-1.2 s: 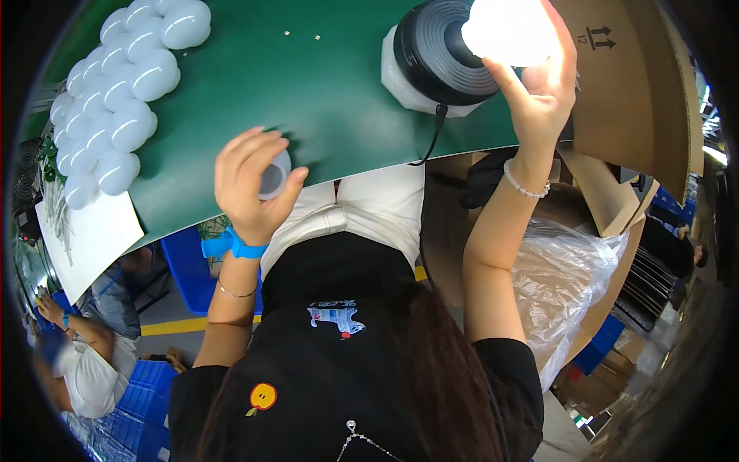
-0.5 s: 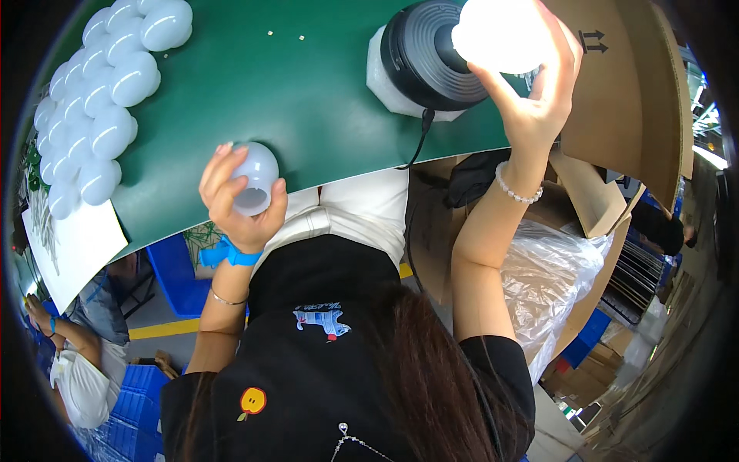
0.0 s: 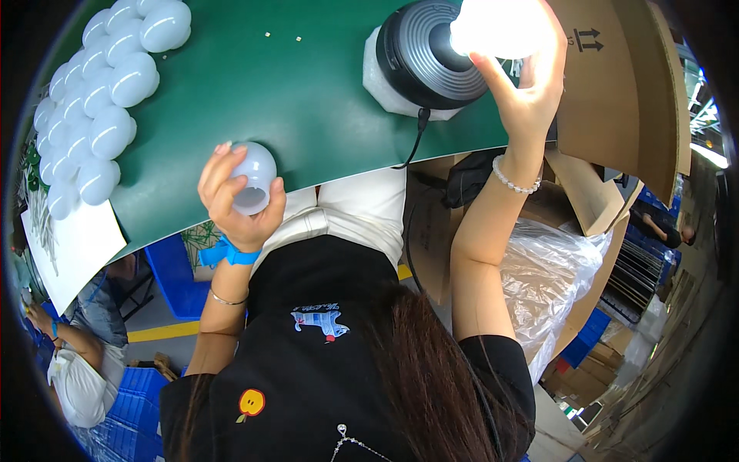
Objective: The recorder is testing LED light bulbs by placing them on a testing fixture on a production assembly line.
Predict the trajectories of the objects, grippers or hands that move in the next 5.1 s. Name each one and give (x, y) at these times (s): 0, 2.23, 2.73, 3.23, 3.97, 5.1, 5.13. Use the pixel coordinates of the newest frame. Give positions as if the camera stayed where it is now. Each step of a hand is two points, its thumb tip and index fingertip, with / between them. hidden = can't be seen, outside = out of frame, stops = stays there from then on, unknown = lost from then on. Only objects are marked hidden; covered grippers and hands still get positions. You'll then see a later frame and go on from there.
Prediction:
white plastic bulb globe: (499, 23) (489, 47) (497, 26) (490, 21) (496, 23) (507, 32) (510, 33)
right hand: (487, 78)/(530, 39) (466, 81)/(526, 27) (459, 52)/(522, 13) (512, 52)/(519, 16) (475, 55)/(513, 7) (488, 66)/(541, 14) (488, 65)/(542, 14)

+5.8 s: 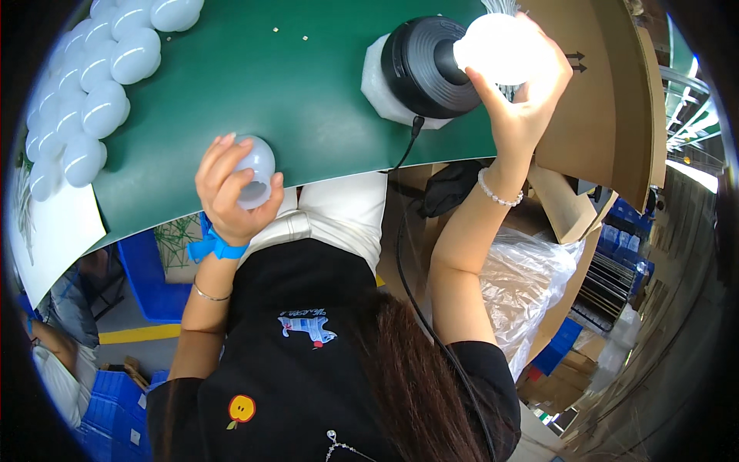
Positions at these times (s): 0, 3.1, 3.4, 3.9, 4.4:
right hand: (463, 67)/(537, 32) (463, 68)/(520, 47) (525, 69)/(528, 33) (451, 65)/(513, 23) (477, 84)/(523, 47)

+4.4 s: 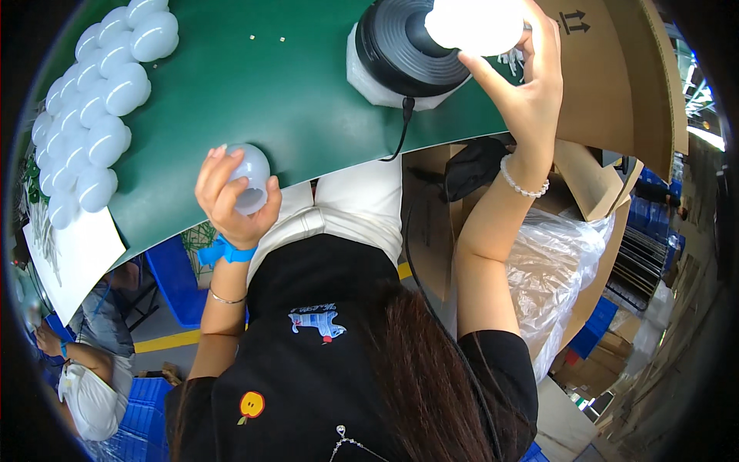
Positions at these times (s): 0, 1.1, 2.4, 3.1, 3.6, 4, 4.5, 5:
white plastic bulb globe: (477, 21) (480, 15) (468, 5) (464, 13) (468, 4) (472, 11) (485, 24) (499, 25)
white plastic bulb globe: (248, 176) (249, 176) (337, 18) hidden hidden (183, 132) (163, 192) (158, 184)
left hand: (272, 173)/(244, 178) (272, 173)/(246, 177) (361, 15)/outside (436, 19)/outside outside (188, 94)/(191, 88) (186, 179)/(143, 171) (180, 184)/(132, 179)
right hand: (465, 55)/(507, 6) (453, 43)/(502, 1) (444, 28)/outside (463, 48)/(494, 3) (453, 38)/outside (449, 42)/outside (459, 53)/(509, 4) (467, 49)/(529, 9)

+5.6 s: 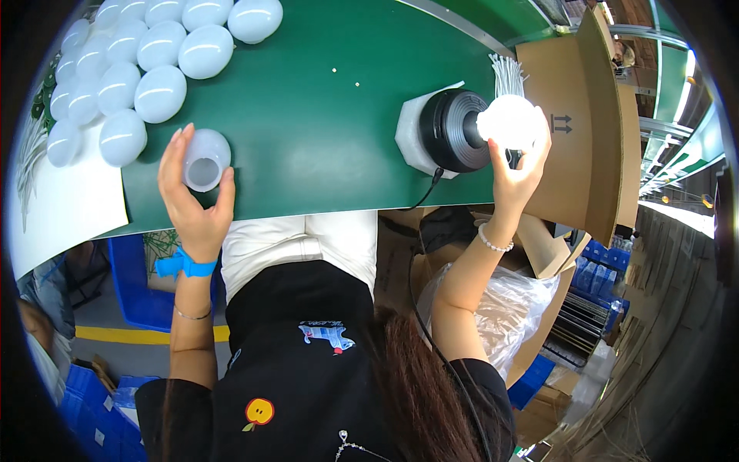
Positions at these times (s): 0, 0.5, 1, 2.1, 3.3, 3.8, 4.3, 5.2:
white plastic bulb globe: (509, 122) (387, 111) (103, 132) (88, 144) stops
white plastic bulb globe: (206, 158) (226, 172) (198, 227) (254, 196) (505, 129) (503, 113) (506, 128) (503, 125)
left hand: (224, 168)/(184, 135) (248, 183)/(216, 147) (239, 234)/(185, 215) (274, 232)/(219, 183) (328, 175)/(335, 145) (325, 175)/(332, 148) (327, 176)/(335, 150) (327, 177)/(333, 155)
right hand: (487, 136)/(533, 115) (370, 141)/(413, 84) (128, 157)/(86, 102) (269, 194)/(254, 154) (498, 154)/(534, 125) (480, 128)/(519, 108) (485, 152)/(536, 128) (489, 146)/(534, 122)

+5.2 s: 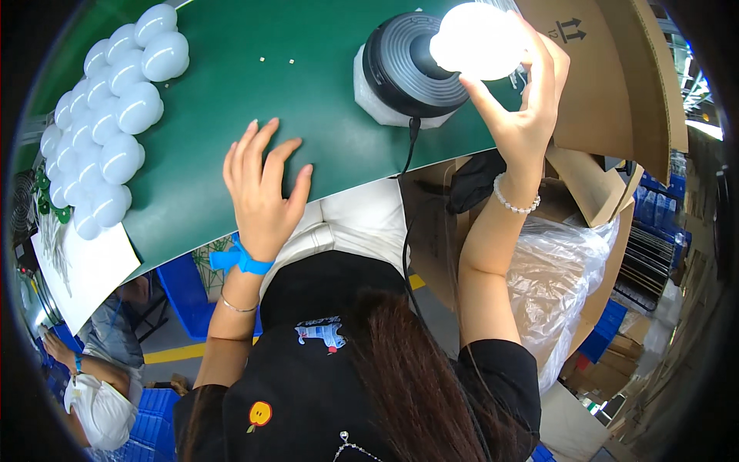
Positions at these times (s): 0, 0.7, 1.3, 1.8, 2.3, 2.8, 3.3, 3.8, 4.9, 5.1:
white plastic bulb globe: (477, 42) (479, 48) (457, 17) (228, 108) (180, 92) stops
left hand: (300, 167)/(295, 144) (302, 171)/(295, 147) (303, 171)/(296, 150) outside outside outside (461, 273)/(473, 285) (353, 207)/(355, 202) (391, 207)/(395, 204) (404, 218)/(406, 212)
right hand: (472, 74)/(515, 24) (464, 81)/(511, 26) (405, 37)/(497, 4) (240, 135)/(233, 75) (195, 122)/(188, 63) (360, 205)/(389, 161) (552, 314)/(548, 315) unknown

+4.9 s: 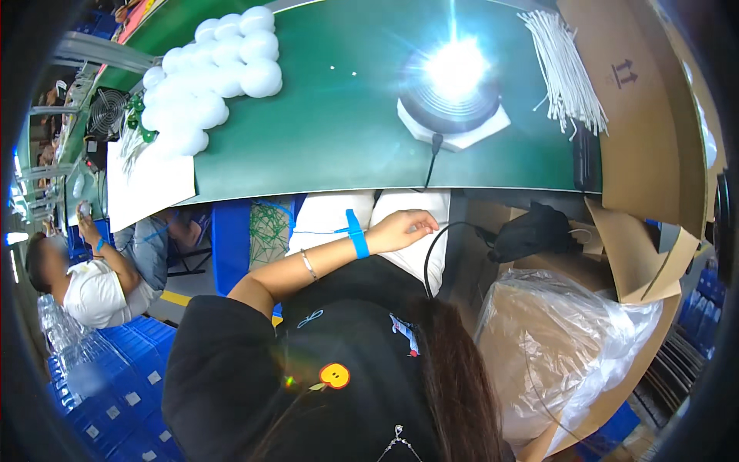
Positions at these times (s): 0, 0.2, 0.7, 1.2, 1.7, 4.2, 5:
white plastic bulb globe: hidden hidden (572, 358) (236, 160) (278, 179) hidden hidden
white plastic bulb globe: hidden hidden (605, 390) (328, 202) (351, 196) (480, 61) (479, 57)
left hand: (428, 230)/(434, 229) (436, 242)/(441, 239) (503, 373)/(583, 342) (276, 197)/(224, 127) (337, 217)/(245, 158) unknown
right hand: (607, 287)/(603, 278) (616, 342)/(613, 328) (579, 432)/(601, 364) (323, 219)/(330, 169) (325, 168)/(334, 148) (468, 94)/(503, 31) (461, 94)/(508, 37)

